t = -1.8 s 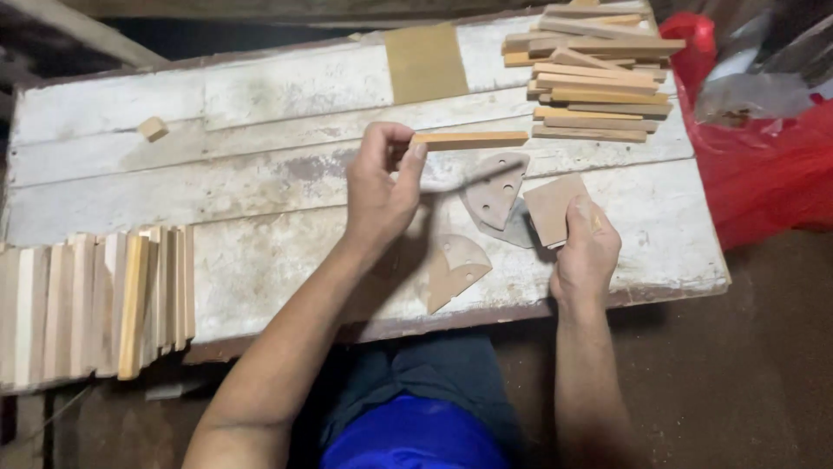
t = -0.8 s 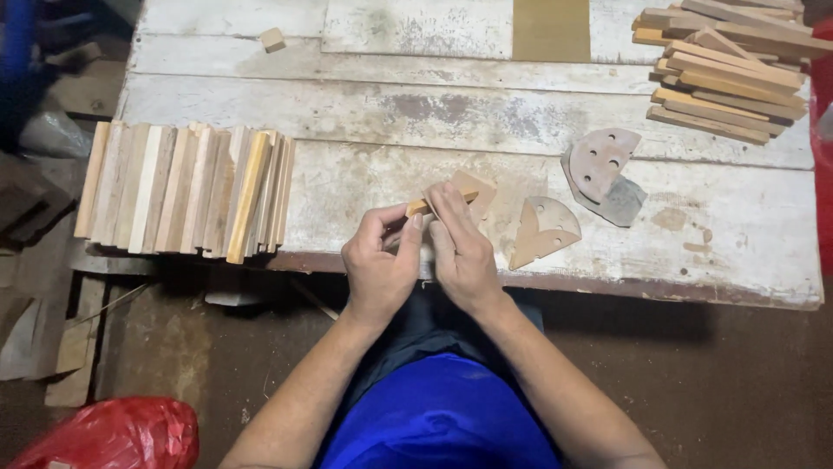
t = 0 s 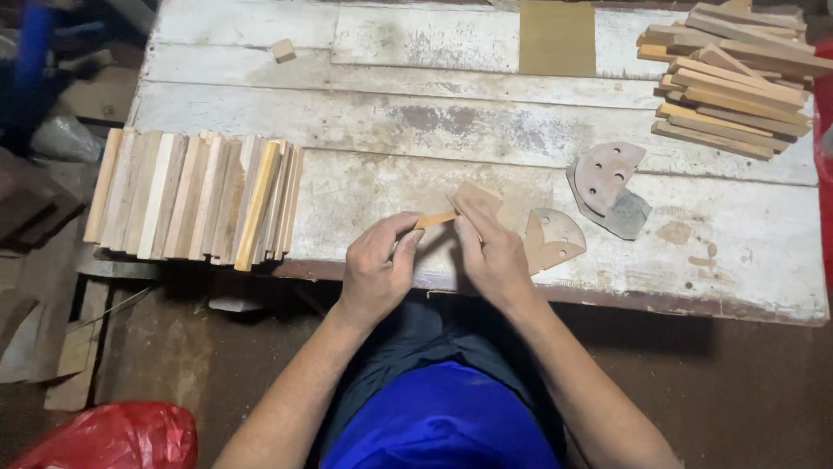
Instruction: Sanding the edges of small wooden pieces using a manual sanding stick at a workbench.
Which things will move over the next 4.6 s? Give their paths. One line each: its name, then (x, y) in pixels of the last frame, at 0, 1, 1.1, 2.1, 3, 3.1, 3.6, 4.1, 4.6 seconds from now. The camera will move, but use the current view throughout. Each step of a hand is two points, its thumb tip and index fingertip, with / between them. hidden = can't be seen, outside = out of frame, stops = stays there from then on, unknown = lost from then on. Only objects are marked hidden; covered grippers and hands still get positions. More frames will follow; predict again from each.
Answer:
square brown sanding pad: (467, 218) (451, 231) (461, 221) (457, 227) (446, 240) (481, 227) (474, 221) (438, 244) (449, 233)
left hand: (420, 231)/(421, 221) (423, 234)/(412, 217) (423, 234)/(411, 218) (427, 231)/(419, 219) (427, 233)/(421, 227) (418, 233)/(412, 224) (420, 236)/(402, 217) (426, 237)/(420, 224) (430, 241)/(428, 229)
right hand: (461, 222)/(455, 199) (441, 238)/(436, 208) (456, 227)/(452, 199) (450, 237)/(447, 203) (446, 244)/(444, 212) (474, 227)/(475, 203) (467, 228)/(468, 200) (430, 256)/(427, 219) (445, 242)/(435, 211)

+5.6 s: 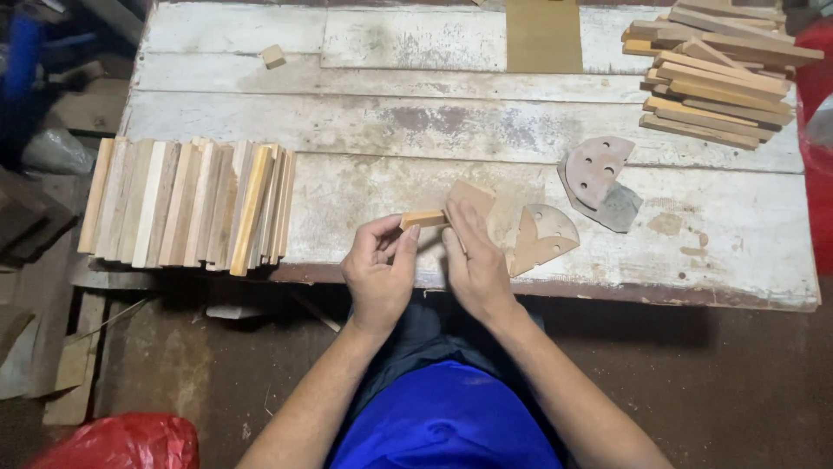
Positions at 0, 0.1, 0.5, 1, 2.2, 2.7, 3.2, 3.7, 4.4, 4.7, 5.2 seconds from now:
square brown sanding pad: (456, 227) (462, 225) (453, 227) (461, 225) (459, 227) (467, 222) (464, 223) (456, 229) (465, 229) (464, 238) (457, 248)
light orange wooden stick: (437, 218) (440, 218) (445, 224) (434, 220) (431, 218) (430, 216) (440, 224) (437, 217) (396, 252) (396, 260) (378, 218)
left hand: (413, 231)/(397, 217) (413, 230)/(402, 220) (422, 237)/(420, 229) (407, 231)/(396, 222) (409, 233)/(393, 215) (404, 230)/(391, 216) (417, 235)/(411, 227) (415, 229)/(402, 216) (448, 244)/(449, 230) (448, 242)/(447, 233) (313, 179)/(356, 199)
right hand: (445, 234)/(444, 202) (455, 229)/(453, 201) (450, 236)/(439, 209) (456, 229)/(451, 205) (454, 230)/(447, 205) (460, 228)/(460, 201) (461, 225)/(449, 203) (447, 233)/(444, 205) (459, 235)/(445, 202) (458, 244)/(445, 209) (463, 241)/(454, 222)

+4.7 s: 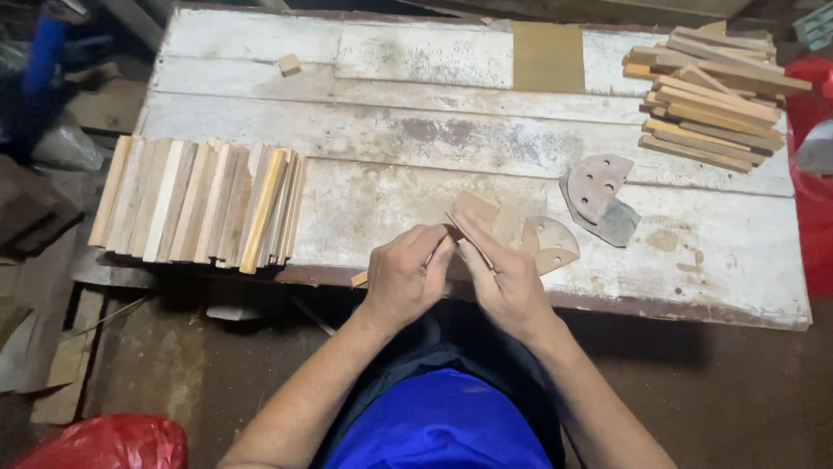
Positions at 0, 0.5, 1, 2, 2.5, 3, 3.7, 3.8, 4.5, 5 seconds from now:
square brown sanding pad: (470, 241) (461, 253) (454, 261) (464, 228) (352, 231) (264, 228) (212, 215) (224, 215) (601, 193) (684, 158)
light orange wooden stick: (402, 261) (390, 218) (383, 221) (430, 224) (345, 214) (238, 209) (207, 190) (192, 195) (182, 200) (182, 200)
left hand: (453, 245)/(452, 237) (327, 179)/(367, 199) (340, 177)/(371, 216) (434, 227)/(413, 219) (309, 263)/(293, 261) (196, 257)/(174, 261) (170, 229)/(137, 234) (154, 232)/(133, 232) (565, 185)/(560, 177) (670, 101)/(676, 92)
right hand: (464, 246)/(452, 213) (467, 245)/(458, 227) (467, 257)/(452, 253) (475, 221)/(465, 261) (350, 196)/(360, 240) (252, 205)/(254, 192) (191, 195)/(197, 203) (205, 193)/(210, 203) (623, 171)/(606, 183) (700, 144)/(687, 149)

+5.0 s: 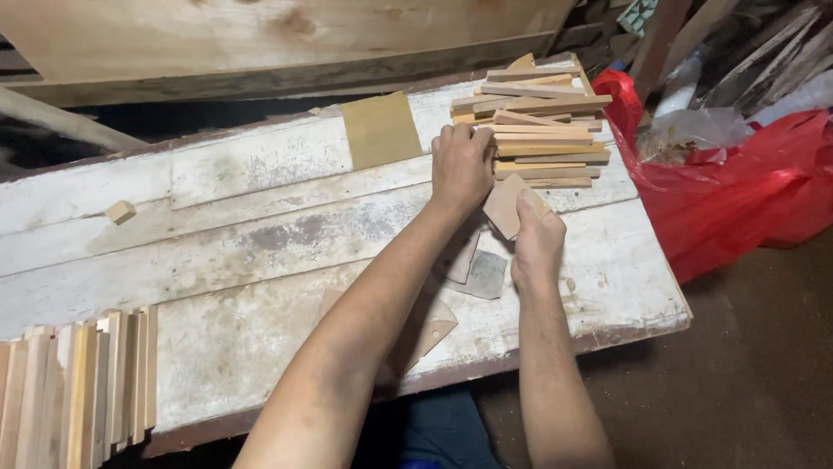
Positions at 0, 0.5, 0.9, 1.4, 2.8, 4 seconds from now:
square brown sanding pad: (512, 206) (518, 207) (519, 214) (381, 310) (273, 374) (289, 354)
pale tan wooden stick: (543, 137) (541, 137) (530, 147) (273, 327) (272, 360) (269, 356)
left hand: (489, 151)/(490, 142) (488, 145)/(486, 148) (479, 161)/(479, 155) (222, 360)/(220, 349) (226, 392)/(218, 384) (231, 393)/(222, 377)
right hand: (518, 192)/(513, 196) (532, 192)/(526, 196) (535, 200)/(530, 206) (390, 298)/(383, 290) (272, 381)/(255, 358) (283, 360)/(275, 332)

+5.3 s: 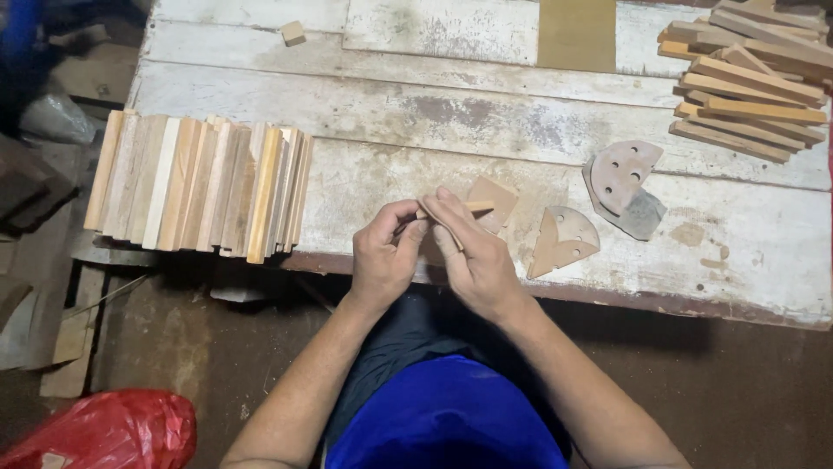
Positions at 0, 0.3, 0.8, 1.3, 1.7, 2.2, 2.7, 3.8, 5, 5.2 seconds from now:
square brown sanding pad: (440, 223) (436, 225) (485, 213) (468, 215) (477, 215) (491, 214) (483, 220) (492, 227) (486, 237) (487, 236)
pale tan wooden stick: (456, 208) (456, 208) (447, 208) (455, 211) (454, 209) (456, 212) (459, 217) (465, 222) (410, 249) (409, 250)
left hand: (421, 220)/(423, 207) (419, 219)/(419, 204) (425, 217)/(414, 196) (430, 224)/(426, 209) (429, 223)/(419, 203) (433, 221)/(428, 210) (436, 227)/(430, 217) (436, 231)/(433, 214) (460, 243)/(459, 229) (460, 244)/(457, 228)
right hand: (433, 232)/(422, 201) (427, 237)/(423, 201) (478, 215)/(475, 188) (460, 223)/(456, 191) (472, 219)/(468, 192) (487, 218)/(482, 191) (480, 225)/(475, 195) (487, 230)/(485, 202) (479, 254)/(474, 213) (484, 252)/(474, 211)

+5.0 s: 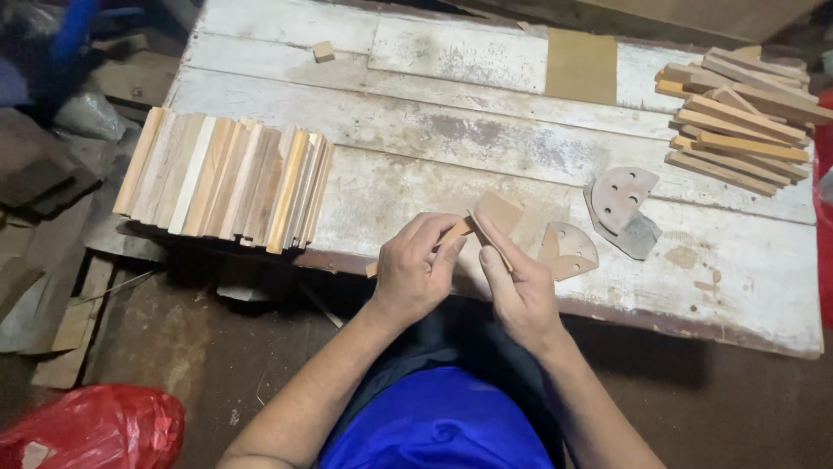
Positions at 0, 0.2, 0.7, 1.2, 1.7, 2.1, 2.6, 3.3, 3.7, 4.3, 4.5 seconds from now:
square brown sanding pad: (491, 237) (491, 235) (472, 254) (454, 266) (492, 220) (442, 221) (264, 208) (330, 218) (488, 232) (715, 240) (714, 255)
pale tan wooden stick: (419, 248) (418, 248) (415, 222) (401, 206) (433, 212) (428, 222) (210, 181) (217, 182) (217, 182) hidden hidden
golden yellow wooden stick: (752, 146) (752, 146) (752, 146) (752, 146) (752, 146) (752, 146) (752, 146) (752, 146) (752, 146) (784, 137) (782, 138)
left hand: (467, 241)/(467, 228) (467, 241)/(464, 228) (429, 205)/(432, 201) (333, 173)/(385, 191) (392, 181)/(437, 187) (414, 253)/(414, 219) (210, 212)/(191, 211) (298, 231)/(271, 215) (471, 236)/(464, 234) (713, 155)/(711, 132) (722, 145)/(712, 128)
right hand: (484, 252)/(480, 215) (488, 250)/(480, 213) (475, 263)/(466, 231) (465, 255)/(454, 233) (496, 223)/(491, 202) (445, 208)/(443, 237) (250, 179)/(257, 195) (339, 189)/(341, 220) (489, 216)/(495, 243) (737, 231)/(729, 233) (739, 248)/(722, 248)

